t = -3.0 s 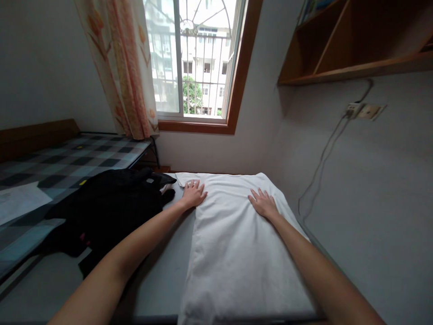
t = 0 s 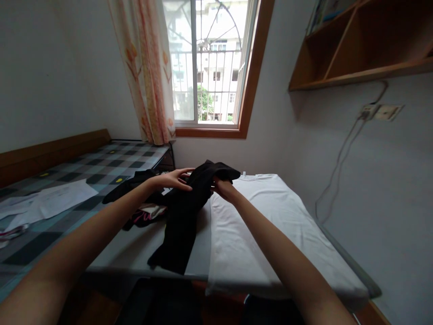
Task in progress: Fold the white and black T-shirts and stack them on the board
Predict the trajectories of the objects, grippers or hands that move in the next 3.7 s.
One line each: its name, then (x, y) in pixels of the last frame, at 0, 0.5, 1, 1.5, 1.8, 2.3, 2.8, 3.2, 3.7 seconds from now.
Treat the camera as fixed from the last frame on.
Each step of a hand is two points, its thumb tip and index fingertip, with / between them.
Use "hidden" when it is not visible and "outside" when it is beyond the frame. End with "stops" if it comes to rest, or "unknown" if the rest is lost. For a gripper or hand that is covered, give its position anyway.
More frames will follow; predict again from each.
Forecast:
black LIFE T-shirt: (189, 203) (191, 178) (173, 208) (168, 206) (167, 207) (191, 213) (187, 220) (196, 231) (200, 216)
left hand: (191, 190)/(197, 172) (167, 149)/(163, 145) (162, 147)/(161, 141) (174, 177)/(177, 172) (170, 178)/(173, 170) (149, 210)/(157, 205) (174, 215)/(186, 201) (168, 209)/(174, 207) (177, 200)/(174, 202)
right hand: (208, 173)/(206, 173) (218, 178)/(216, 170) (192, 173)/(186, 164) (199, 179)/(201, 180) (197, 189)/(203, 189) (223, 155)/(226, 155) (219, 162)/(220, 158) (225, 178)/(228, 173) (227, 165)/(229, 162)

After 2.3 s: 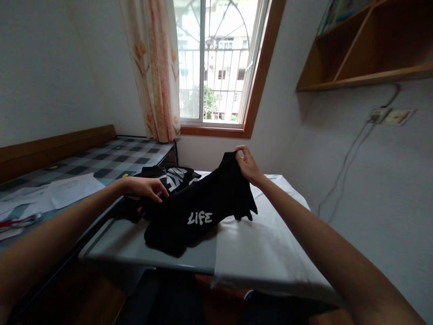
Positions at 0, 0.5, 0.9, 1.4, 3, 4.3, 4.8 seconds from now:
black LIFE T-shirt: (200, 208) (197, 214) (204, 225) (207, 211) (243, 140) (268, 241) (273, 232)
left hand: (160, 203)/(166, 199) (182, 209)/(193, 196) (176, 204)/(182, 202) (185, 195)/(182, 197) unknown
right hand: (232, 153)/(234, 153) (229, 160)/(230, 156) (234, 176)/(236, 171) (236, 163)/(237, 160) (295, 121)/(298, 118) (307, 189)/(312, 191) (349, 200)/(336, 192)

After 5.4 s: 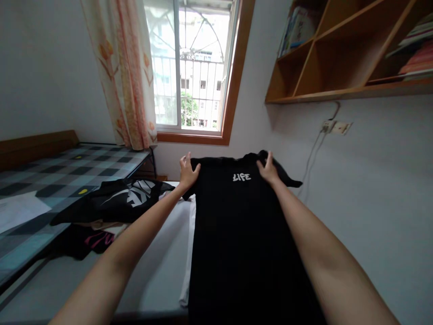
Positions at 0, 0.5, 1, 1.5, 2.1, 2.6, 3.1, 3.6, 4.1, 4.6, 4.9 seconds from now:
white T-shirt: (189, 257) (189, 257) (189, 257) (189, 257) (189, 268) (193, 286) (181, 285) stops
black LIFE T-shirt: (244, 239) (238, 247) (238, 245) (241, 245) (243, 246) (245, 273) (242, 256) (243, 252) (240, 250) (237, 250) (237, 258)
left hand: (197, 166)/(193, 158) (191, 191)/(187, 186) (177, 186)/(180, 183) (194, 216)/(191, 216) (180, 312)/(191, 282) outside (196, 270)/(196, 274) (203, 247)/(209, 227) (190, 229)/(194, 215) (144, 194)/(141, 176) (142, 187)/(141, 185)
right hand: (263, 162)/(269, 155) (254, 197)/(255, 192) (260, 204)/(263, 198) (263, 208)/(265, 202) (203, 322)/(190, 302) (202, 266)/(201, 267) (236, 236)/(239, 237) (306, 269)/(310, 264) (269, 224)/(272, 226) (291, 253)/(296, 256) (314, 273)/(313, 265)

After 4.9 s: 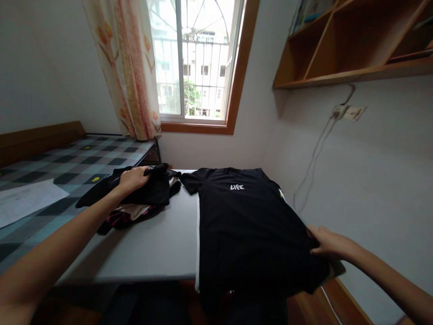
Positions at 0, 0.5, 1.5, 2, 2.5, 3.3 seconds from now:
black LIFE T-shirt: (247, 230) (253, 246) stops
black Nike T-shirt: (139, 190) (141, 187) (181, 188) (208, 189) (206, 199) (177, 206)
left hand: (152, 173)/(151, 172) (151, 171)/(149, 170) (191, 170)/(193, 152) (178, 180)/(178, 176) (176, 165)/(171, 163) (195, 177)/(192, 142)
right hand: (315, 250)/(314, 243) (354, 275)/(350, 262) unknown

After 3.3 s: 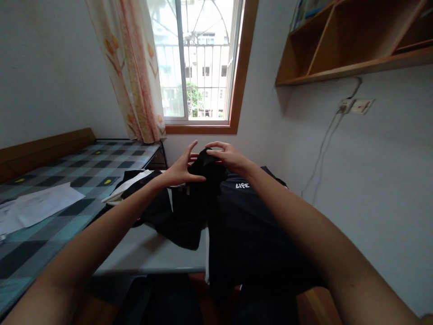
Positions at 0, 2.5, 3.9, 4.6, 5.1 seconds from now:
black Nike T-shirt: (186, 203) (172, 183) (243, 242) (256, 222) (246, 215)
left hand: (202, 176)/(198, 143) (126, 179)/(128, 172) (209, 176)/(208, 176) (201, 145)/(194, 149) (214, 153)/(210, 145)
right hand: (206, 152)/(205, 148) (205, 184)/(204, 179) (284, 177)/(280, 176) (352, 156)/(350, 149) unknown

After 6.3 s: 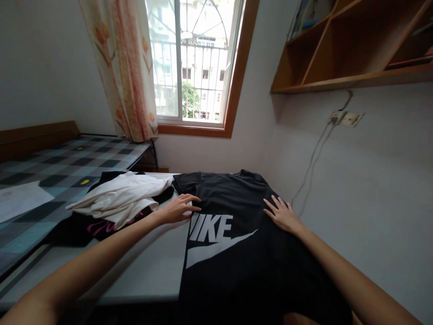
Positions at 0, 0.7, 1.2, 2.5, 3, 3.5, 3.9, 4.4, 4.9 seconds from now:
black Nike T-shirt: (237, 239) (240, 247) (239, 247) (235, 252) stops
cream-white T-shirt: (123, 196) (123, 196) (123, 196) (120, 183) (150, 200) (155, 204) (158, 224) (160, 229) (158, 233)
left hand: (191, 215)/(201, 212) (189, 236)/(203, 233) (195, 231)/(205, 220) (109, 146)/(110, 151) (158, 173)/(157, 165) unknown
right hand: (264, 210)/(264, 200) (269, 226)/(266, 213) (263, 219)/(259, 209) (247, 205)/(247, 199) (177, 192)/(176, 180) (216, 178)/(214, 173) (227, 201)/(222, 199) (241, 205)/(238, 204) (196, 215)/(193, 197)

